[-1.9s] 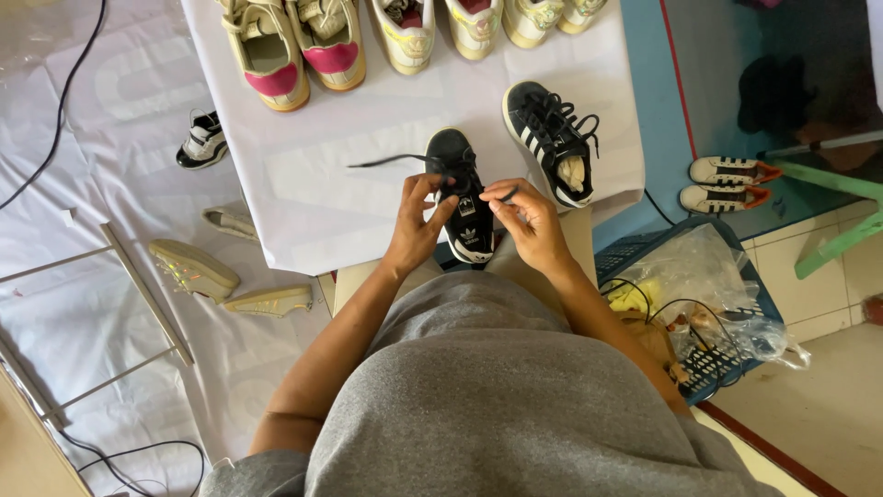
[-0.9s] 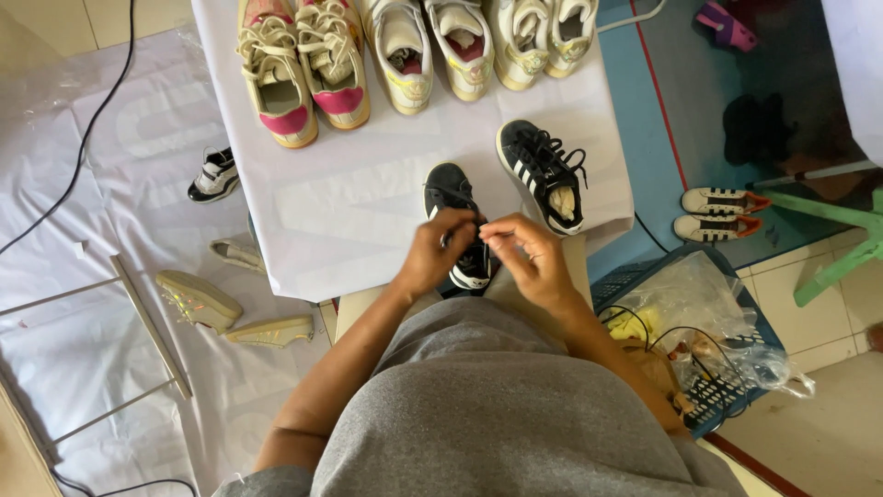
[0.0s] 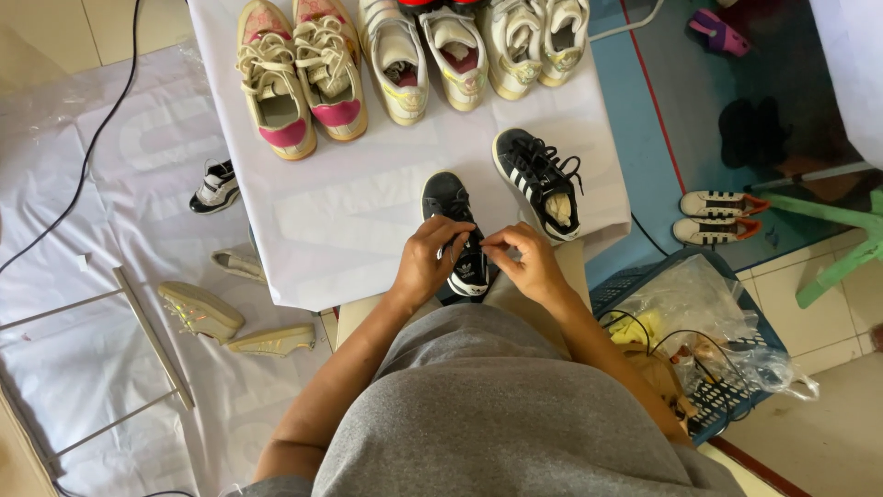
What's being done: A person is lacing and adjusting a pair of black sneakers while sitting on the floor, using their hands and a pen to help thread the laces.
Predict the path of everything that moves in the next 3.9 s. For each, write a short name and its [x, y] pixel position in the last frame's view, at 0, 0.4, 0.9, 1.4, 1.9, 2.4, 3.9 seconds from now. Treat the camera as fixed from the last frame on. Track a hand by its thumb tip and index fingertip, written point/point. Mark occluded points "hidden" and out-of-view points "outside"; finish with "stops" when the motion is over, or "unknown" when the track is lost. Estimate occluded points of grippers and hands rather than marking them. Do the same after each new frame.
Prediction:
left hand: [466, 234]/[474, 227] [477, 242]/[487, 233] [470, 241]/[480, 233] [470, 245]/[478, 237] [473, 249]/[478, 241] [453, 249]/[458, 243] [429, 234]/[430, 235]
right hand: [486, 248]/[486, 245] [479, 236]/[479, 233] [475, 247]/[470, 232] [477, 237]/[474, 229] [478, 239]/[479, 231] [475, 237]/[479, 237] [487, 254]/[499, 253]

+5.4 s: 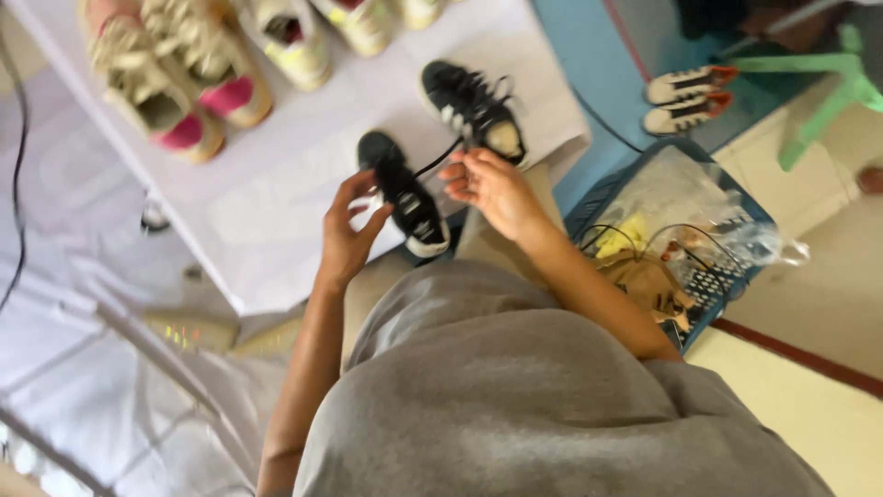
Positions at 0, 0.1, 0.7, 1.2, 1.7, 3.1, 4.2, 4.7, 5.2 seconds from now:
black shoelace: [414, 177] [418, 167] [404, 161] [406, 172] [402, 178] [361, 200] [374, 206] [402, 201] [392, 176]
left hand: [390, 209]/[371, 176] [394, 204]/[373, 169] [404, 201]/[396, 182] [404, 211]/[405, 190] [398, 209]/[391, 197] [217, 198]/[219, 200] [282, 232]/[278, 223] [391, 234]/[381, 219] [375, 195]/[366, 179]
right hand: [473, 155]/[458, 154] [471, 158]/[460, 157] [423, 192]/[415, 164] [424, 197]/[421, 180] [430, 194]/[417, 176] [429, 195]/[417, 174] [420, 211]/[419, 205] [470, 154]/[467, 148] [479, 154]/[477, 144]

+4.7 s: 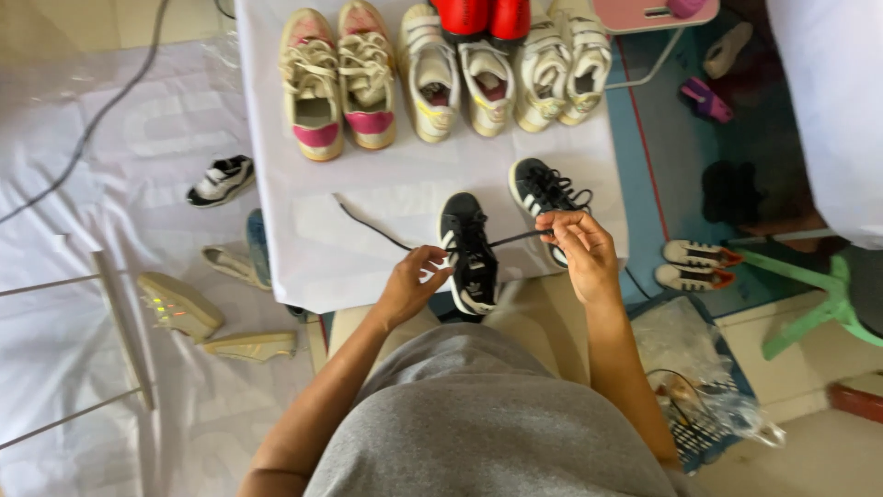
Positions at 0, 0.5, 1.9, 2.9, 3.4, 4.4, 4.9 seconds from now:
black sneaker with white stripes: [469, 253] [475, 229] [471, 227] [478, 235] [494, 245] [479, 249] [474, 249]
black shoelace: [483, 244] [475, 223] [468, 217] [479, 226] [493, 244] [501, 247] [492, 247]
left hand: [450, 271]/[445, 255] [453, 233]/[453, 217] [442, 235]/[438, 224] [443, 241]/[439, 248] [526, 288]/[525, 281] [483, 258]/[486, 250] [470, 251]/[478, 242]
right hand: [557, 228]/[555, 223] [554, 232]/[554, 224] [489, 245]/[495, 231] [524, 229]/[521, 226] [494, 276]/[491, 261] [540, 242]/[521, 243] [516, 243]/[543, 204]

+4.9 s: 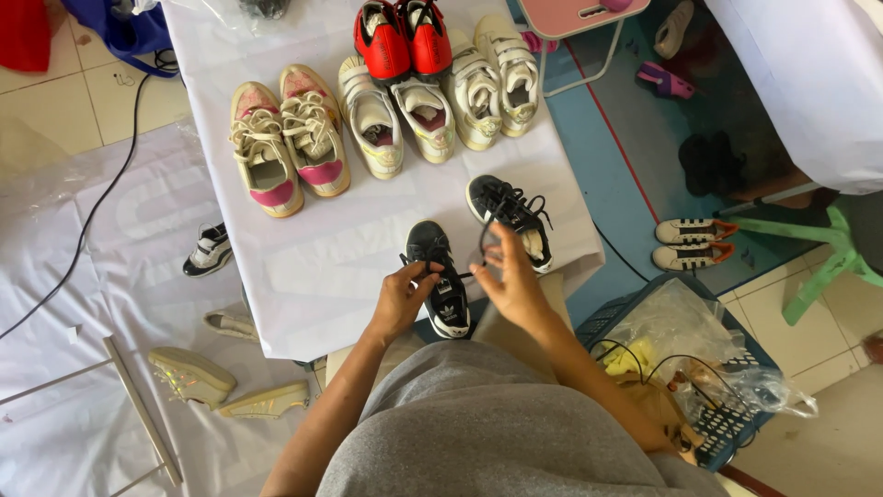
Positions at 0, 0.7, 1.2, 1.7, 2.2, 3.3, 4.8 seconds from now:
black shoelace: [454, 272] [435, 261] [433, 264] [437, 266] [434, 268] [436, 269] [461, 266]
left hand: [435, 279]/[441, 270] [439, 282]/[441, 273] [439, 281]/[441, 274] [442, 281]/[442, 276] [441, 281]/[441, 276] [422, 273]/[422, 269] [456, 279]/[459, 271]
right hand: [475, 264]/[493, 223] [449, 263]/[439, 256] [445, 289]/[443, 279] [449, 286]/[456, 279] [451, 287]/[458, 279] [483, 281]/[476, 276] [483, 253]/[482, 243]

